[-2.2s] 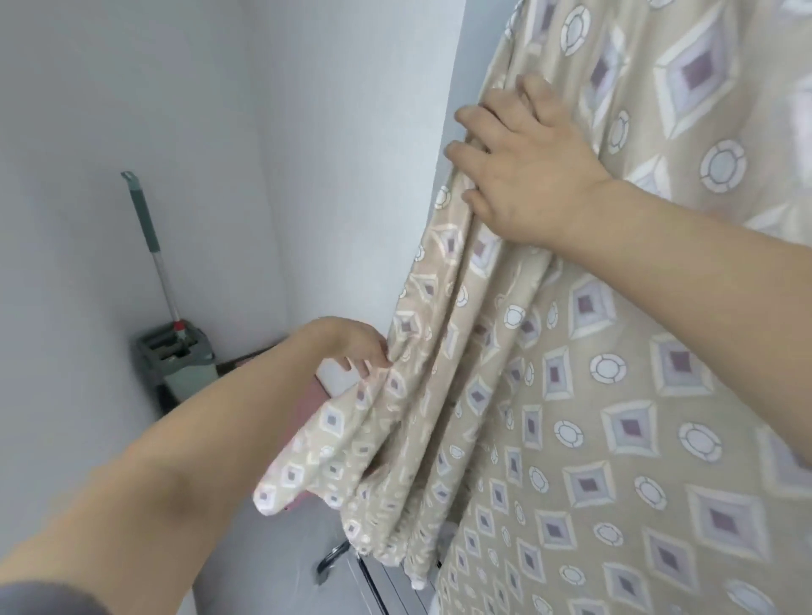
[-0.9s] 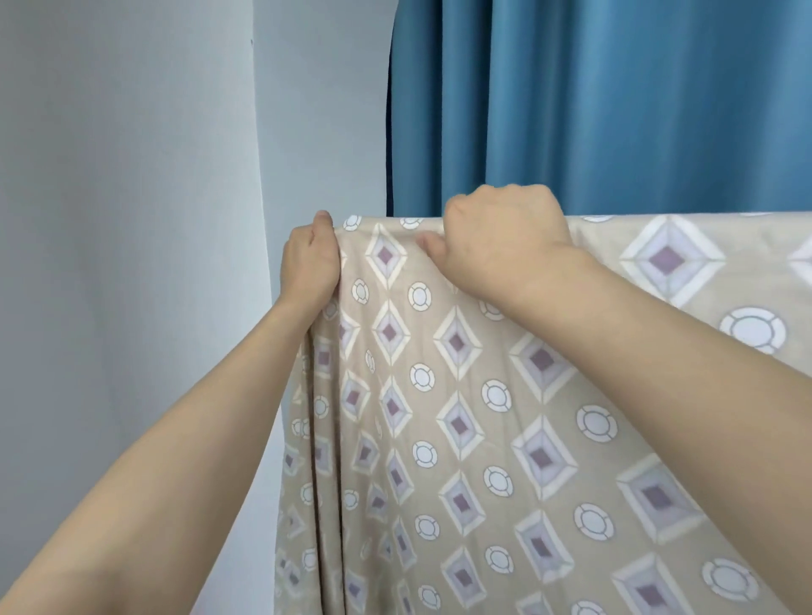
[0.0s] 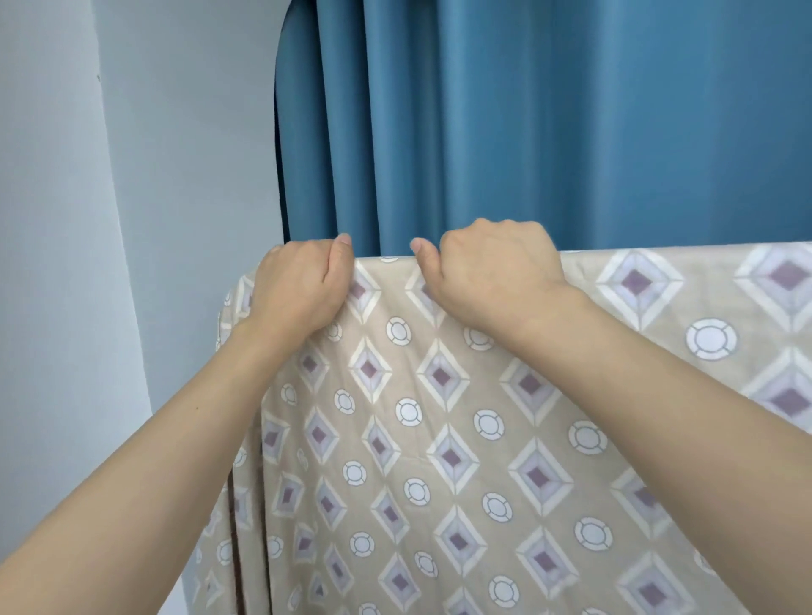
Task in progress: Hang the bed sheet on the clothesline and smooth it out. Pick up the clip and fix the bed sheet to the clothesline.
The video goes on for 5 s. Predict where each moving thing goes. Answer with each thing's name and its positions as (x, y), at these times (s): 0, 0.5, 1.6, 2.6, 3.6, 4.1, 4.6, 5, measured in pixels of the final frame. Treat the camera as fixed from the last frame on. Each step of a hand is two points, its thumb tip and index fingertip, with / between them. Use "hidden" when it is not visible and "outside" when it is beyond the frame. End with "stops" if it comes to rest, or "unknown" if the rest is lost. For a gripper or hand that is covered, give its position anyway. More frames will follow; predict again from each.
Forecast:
beige patterned bed sheet: (495, 431) (592, 442) outside outside outside outside hidden hidden
left hand: (338, 231)/(324, 283) (576, 217)/(540, 258) outside unknown
right hand: (419, 228)/(465, 275) (777, 203)/outside unknown

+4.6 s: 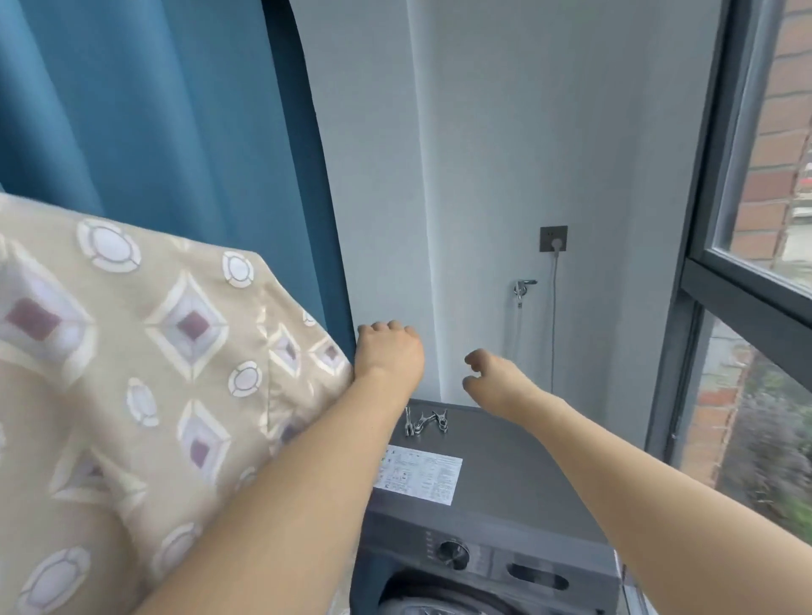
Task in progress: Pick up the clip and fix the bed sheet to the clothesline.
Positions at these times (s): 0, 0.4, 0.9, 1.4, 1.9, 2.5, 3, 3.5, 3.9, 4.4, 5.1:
metal clothes clip: (409, 424) (408, 424) (407, 425) (406, 426) (408, 430) (403, 440) (402, 439) (434, 416) (456, 394) (477, 406) (475, 319)
metal clothes clip: (443, 422) (443, 422) (443, 422) (440, 420) (440, 422) (437, 404) (434, 405) (475, 393) (505, 395) (524, 428) (509, 362)
metal clothes clip: (425, 422) (425, 422) (425, 422) (425, 422) (425, 422) (425, 422) (431, 425) (468, 397) (500, 396) (517, 428) (496, 370)
left hand: (395, 352)/(397, 331) (436, 383)/(429, 372) (422, 403)/(415, 400) (413, 408)/(403, 412) (398, 414)/(408, 411) (390, 413)/(397, 413) (388, 413)/(394, 412) (409, 395)/(417, 390) (425, 381)/(430, 381) (440, 379)/(444, 379) (454, 276)/(449, 288)
right hand: (470, 377)/(467, 356) (504, 396)/(496, 386) (474, 406)/(467, 403) (434, 404)/(444, 408) (437, 414)/(443, 413) (434, 405)/(435, 406) (429, 415)/(434, 416) (467, 387)/(469, 388) (484, 386)/(499, 386) (493, 402)/(495, 408) (482, 324)/(481, 332)

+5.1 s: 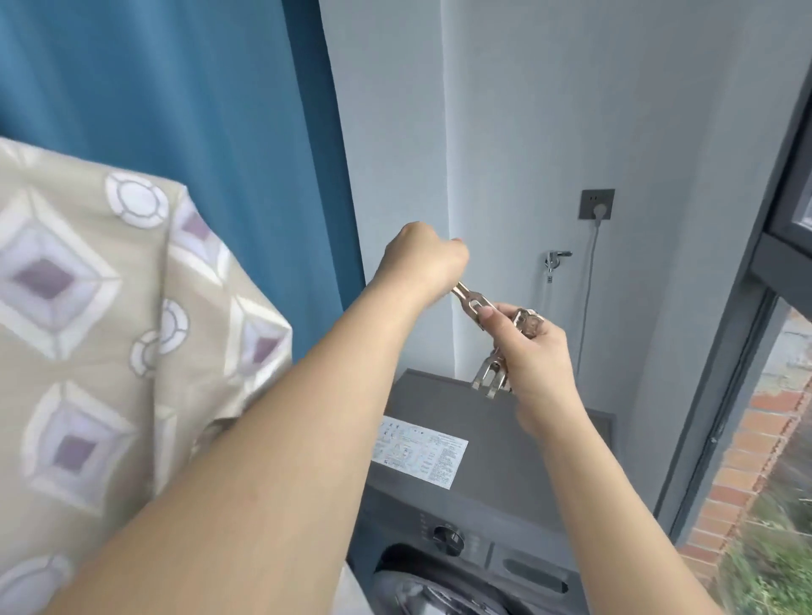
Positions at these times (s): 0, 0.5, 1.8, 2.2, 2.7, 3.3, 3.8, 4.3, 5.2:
beige patterned bed sheet: (121, 342) (121, 342) (50, 441) outside outside outside hidden hidden hidden
metal clothes clip: (471, 301) (434, 206) outside outside outside outside outside stops
metal clothes clip: (506, 359) (470, 320) (134, 292) (124, 284) (127, 300) (108, 306) (161, 316) outside hidden
metal clothes clip: (491, 365) (434, 330) outside outside outside outside (37, 323) hidden hidden
left hand: (453, 246)/(446, 261) (454, 110)/(416, 152) unknown
right hand: (481, 307)/(479, 316) (447, 233)/(429, 222) outside/(43, 235) outside/(67, 261) outside/(66, 264) outside/(60, 271) (129, 242)/(76, 139) unknown

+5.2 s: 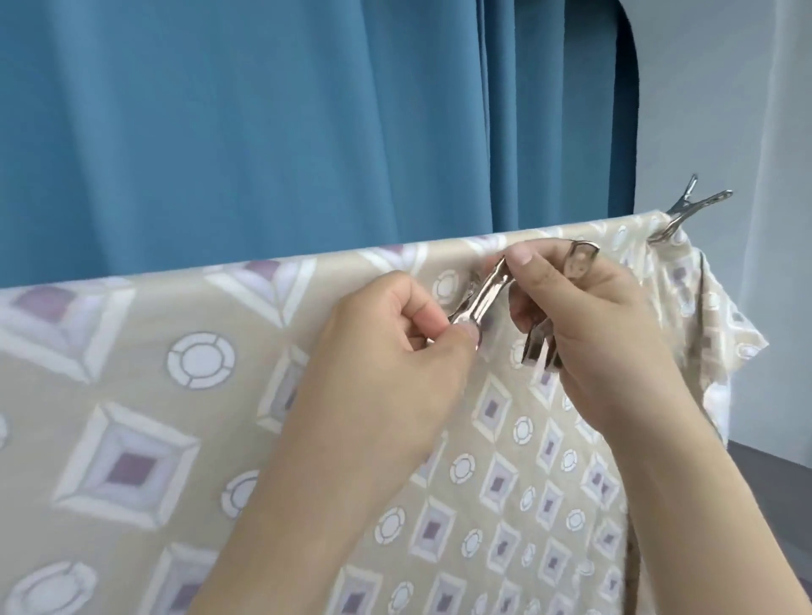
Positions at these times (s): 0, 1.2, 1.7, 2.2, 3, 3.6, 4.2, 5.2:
metal clothes clip: (556, 317) (220, 279) outside hidden hidden hidden hidden hidden
metal clothes clip: (480, 301) outside hidden hidden hidden hidden hidden hidden
left hand: (485, 316)/(451, 335) outside unknown
right hand: (513, 246)/(494, 269) outside/(35, 202) unknown

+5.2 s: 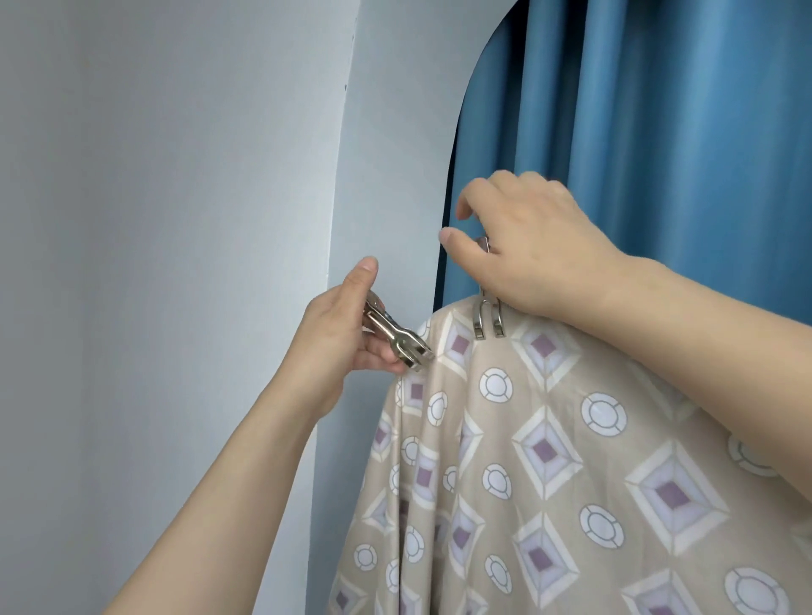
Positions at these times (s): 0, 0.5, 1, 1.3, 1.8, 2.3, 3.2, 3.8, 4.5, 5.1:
beige patterned bed sheet: (571, 469) (564, 473) (556, 489) (543, 502) (529, 538) (524, 555) (493, 569) (530, 545) (540, 520) (542, 515)
metal clothes clip: (488, 294) (498, 287) (507, 279) stops
metal clothes clip: (396, 334) (378, 306) (366, 341) (319, 429) (312, 563) (333, 597) outside outside (336, 499) (348, 492)
left hand: (374, 257)/(385, 312) (350, 229)/(361, 286) (345, 335)/(349, 338) (303, 408)/(303, 419) (293, 529)/(306, 543) (328, 542)/(329, 575) outside outside (321, 493)/(338, 476) (321, 496)/(331, 472)
right hand: (446, 223)/(469, 221) (387, 335)/(403, 329) (396, 359)/(400, 334) (381, 415)/(395, 394) (394, 455)/(406, 466) (370, 460)/(393, 471) (381, 457)/(398, 473) (377, 561)/(398, 518) (355, 511)/(364, 470) (363, 493)/(384, 477)

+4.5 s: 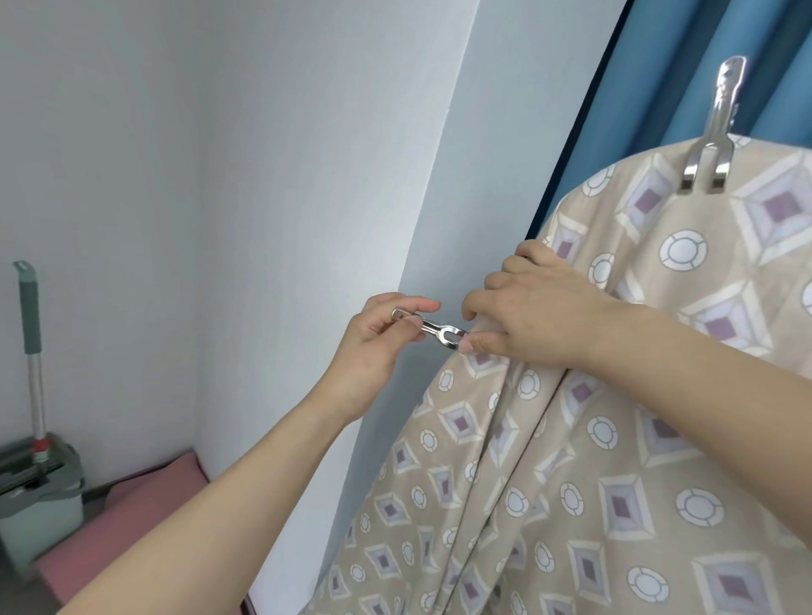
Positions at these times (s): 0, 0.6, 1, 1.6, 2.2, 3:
beige patterned bed sheet: (609, 418) (610, 414) (619, 414) (617, 421) (619, 421) (675, 457)
metal clothes clip: (430, 327) (444, 323) (443, 313) (492, 352) (480, 346) (472, 345)
left hand: (416, 319)/(437, 306) (419, 318)/(428, 303) (417, 298)/(427, 295) (470, 323)/(477, 324) (479, 336)/(474, 317) (453, 294)/(460, 297)
right hand: (450, 337)/(460, 312) (458, 328)/(478, 323) (500, 334)/(513, 304) (526, 302)/(507, 292) (512, 311)/(496, 291) (544, 329)/(524, 279)

